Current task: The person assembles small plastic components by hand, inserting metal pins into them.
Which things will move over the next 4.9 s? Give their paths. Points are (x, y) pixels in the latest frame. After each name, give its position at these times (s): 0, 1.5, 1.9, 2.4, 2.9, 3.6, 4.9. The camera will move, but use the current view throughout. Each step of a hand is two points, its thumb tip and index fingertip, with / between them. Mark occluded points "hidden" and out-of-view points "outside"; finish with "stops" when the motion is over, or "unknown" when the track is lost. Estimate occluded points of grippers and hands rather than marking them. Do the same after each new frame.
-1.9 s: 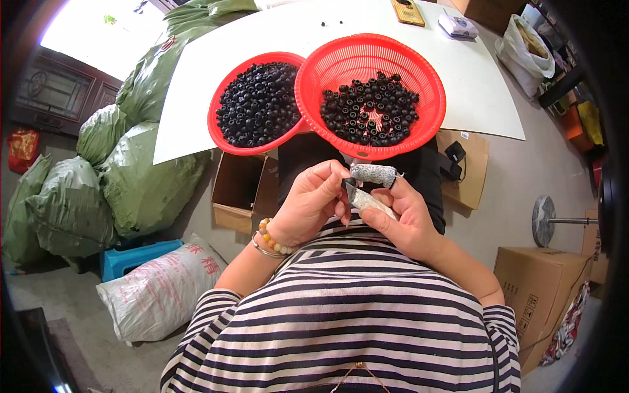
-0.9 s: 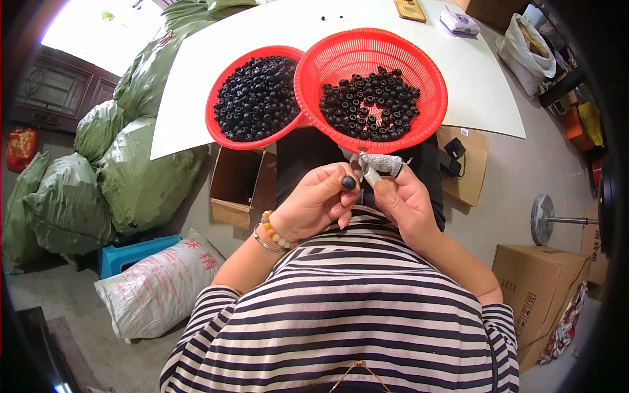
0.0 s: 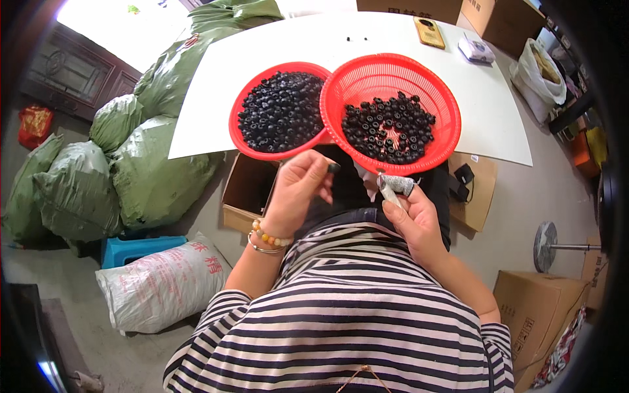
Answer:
small knife with tape-wrapped handle: (389, 195) (382, 200) (381, 202) (401, 189) (401, 175) (399, 181) (384, 214)
small black plastic cap: hidden hidden hidden hidden (353, 159) (353, 172) (366, 196)
left hand: (321, 157)/(333, 168) (355, 117)/(354, 116) (358, 118)/(358, 120) (364, 112)/(370, 107) (349, 141)/(362, 157) (339, 157)/(362, 167) (361, 196)/(362, 190)
right hand: (386, 205)/(384, 177) (378, 208)/(373, 186) (376, 210)/(373, 188) (386, 201)/(407, 153) (389, 183)/(397, 160) (387, 188)/(393, 156) (387, 223)/(378, 191)

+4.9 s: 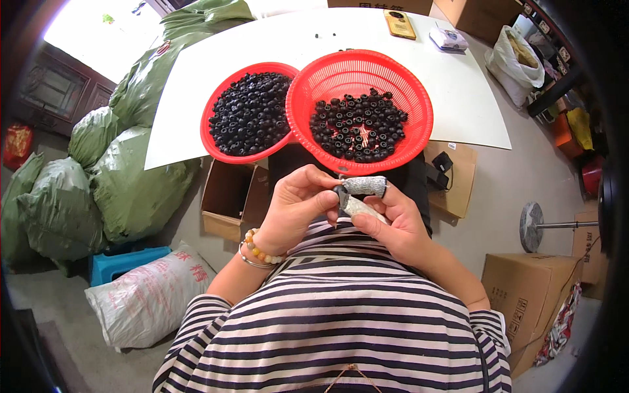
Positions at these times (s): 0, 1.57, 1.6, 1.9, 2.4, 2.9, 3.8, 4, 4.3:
small knife with tape-wrapped handle: (358, 208) (357, 206) (357, 206) (366, 191) (365, 190) (354, 207) (360, 196) stops
small black plastic cap: (339, 192) (339, 199) (339, 199) (342, 194) (341, 191) (338, 188) (339, 194) (351, 213) (355, 206)
left hand: (334, 193)/(334, 186) (327, 180)/(340, 193) (328, 180)/(340, 194) (331, 177)/(342, 196) (332, 176)/(341, 197) (324, 171)/(336, 188) (328, 175)/(339, 194) (346, 193)/(353, 212) (346, 193)/(355, 203)
right hand: (361, 218)/(350, 186) (358, 220)/(349, 187) (358, 218)/(350, 186) (368, 204)/(361, 172) (372, 199)/(362, 172) (355, 219)/(348, 184) (364, 209)/(354, 177) (360, 213)/(356, 179) (361, 207)/(357, 175)

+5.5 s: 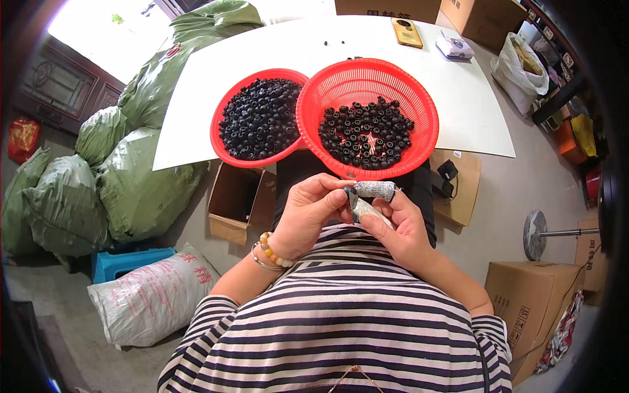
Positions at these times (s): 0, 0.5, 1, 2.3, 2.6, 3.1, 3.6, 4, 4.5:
small knife with tape-wrapped handle: (364, 209) (366, 207) (362, 210) (360, 205) (357, 219) (354, 216) (354, 214) (355, 208) (374, 187)
left hand: (340, 192)/(350, 185) (341, 191)/(351, 187) (340, 191)/(351, 186) (254, 126)/(253, 122) (254, 109)/(250, 107) (303, 108)/(296, 100) (367, 182)/(338, 161) (366, 170)/(333, 155) (344, 152)/(339, 149)
right hand: (367, 220)/(360, 189) (369, 216)/(360, 190) (367, 220)/(359, 192) (362, 212)/(355, 190) (358, 227)/(348, 204) (354, 226)/(344, 205) (354, 221)/(345, 204) (356, 216)/(347, 199) (372, 193)/(367, 175)

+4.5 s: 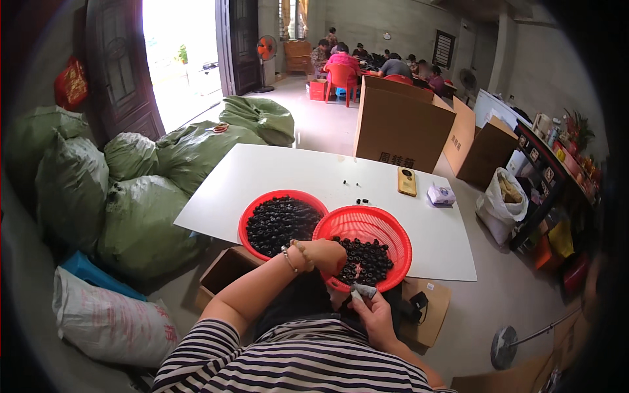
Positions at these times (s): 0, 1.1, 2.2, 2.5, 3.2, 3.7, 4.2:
small knife with tape-wrapped handle: (357, 297) (359, 297) (345, 310) (344, 309) (344, 307) (348, 305) (343, 311)
left hand: (338, 271)/(333, 268) (321, 295)/(332, 296) (327, 294)/(334, 290) (327, 296)/(334, 292) (329, 296)/(334, 292) (326, 288)/(333, 285) (323, 292)/(329, 295)
right hand: (354, 300)/(353, 288) (362, 299)/(355, 286) (346, 318)/(343, 297) (346, 317)/(341, 298) (346, 314)/(341, 296) (351, 311)/(346, 293) (344, 318)/(341, 297)

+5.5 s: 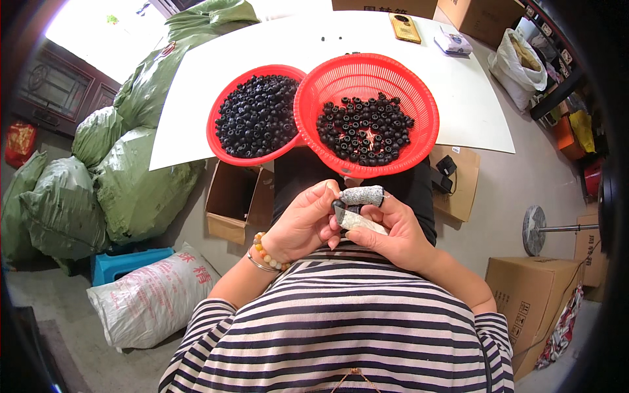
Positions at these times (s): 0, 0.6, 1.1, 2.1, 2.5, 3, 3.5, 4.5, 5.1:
small knife with tape-wrapped handle: (355, 220) (354, 220) (361, 209) (361, 211) (364, 196) (364, 200) (354, 209) stops
small black plastic cap: (337, 204) (338, 205) (337, 203) (346, 200) (342, 192) hidden hidden hidden hidden
left hand: (323, 184)/(337, 197) (326, 185)/(339, 199) (327, 184)/(334, 200) (337, 187)/(345, 197) (332, 179)/(337, 188) (279, 131)/(276, 127) (255, 112)/(250, 109) (355, 134)/(363, 134) (355, 136)/(359, 132)
right hand: (359, 234)/(345, 200) (357, 228)/(345, 203) (364, 216)/(354, 191) (362, 221)/(354, 196) (365, 206)/(361, 181) (366, 213)/(359, 186) (352, 217)/(343, 193) (350, 222)/(340, 203) (349, 222)/(339, 205)

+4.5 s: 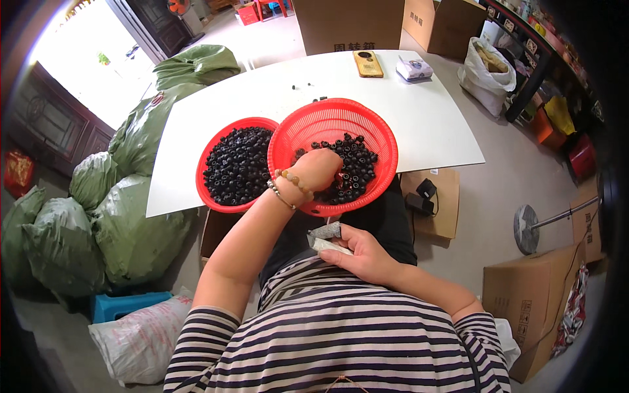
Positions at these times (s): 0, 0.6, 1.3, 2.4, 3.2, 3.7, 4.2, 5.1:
small knife with tape-wrapped handle: (325, 246) (325, 247) (334, 235) (329, 247) stops
small black plastic cap: hidden hidden (302, 206) (312, 234) (310, 236) (312, 236) (312, 238) (313, 241)
left hand: (328, 175)/(335, 174) (328, 176)/(331, 172) (302, 212)/(305, 200) (306, 237)/(307, 230) (308, 241)/(308, 233) (311, 242)/(311, 234) (311, 243)/(312, 237) (300, 229)/(313, 239)
right hand: (324, 254)/(315, 238) (323, 254)/(313, 240) (333, 244)/(318, 229) (330, 257)/(321, 232) (330, 259)/(321, 236) (331, 257)/(321, 235) (332, 253)/(320, 236) (332, 259)/(320, 236)

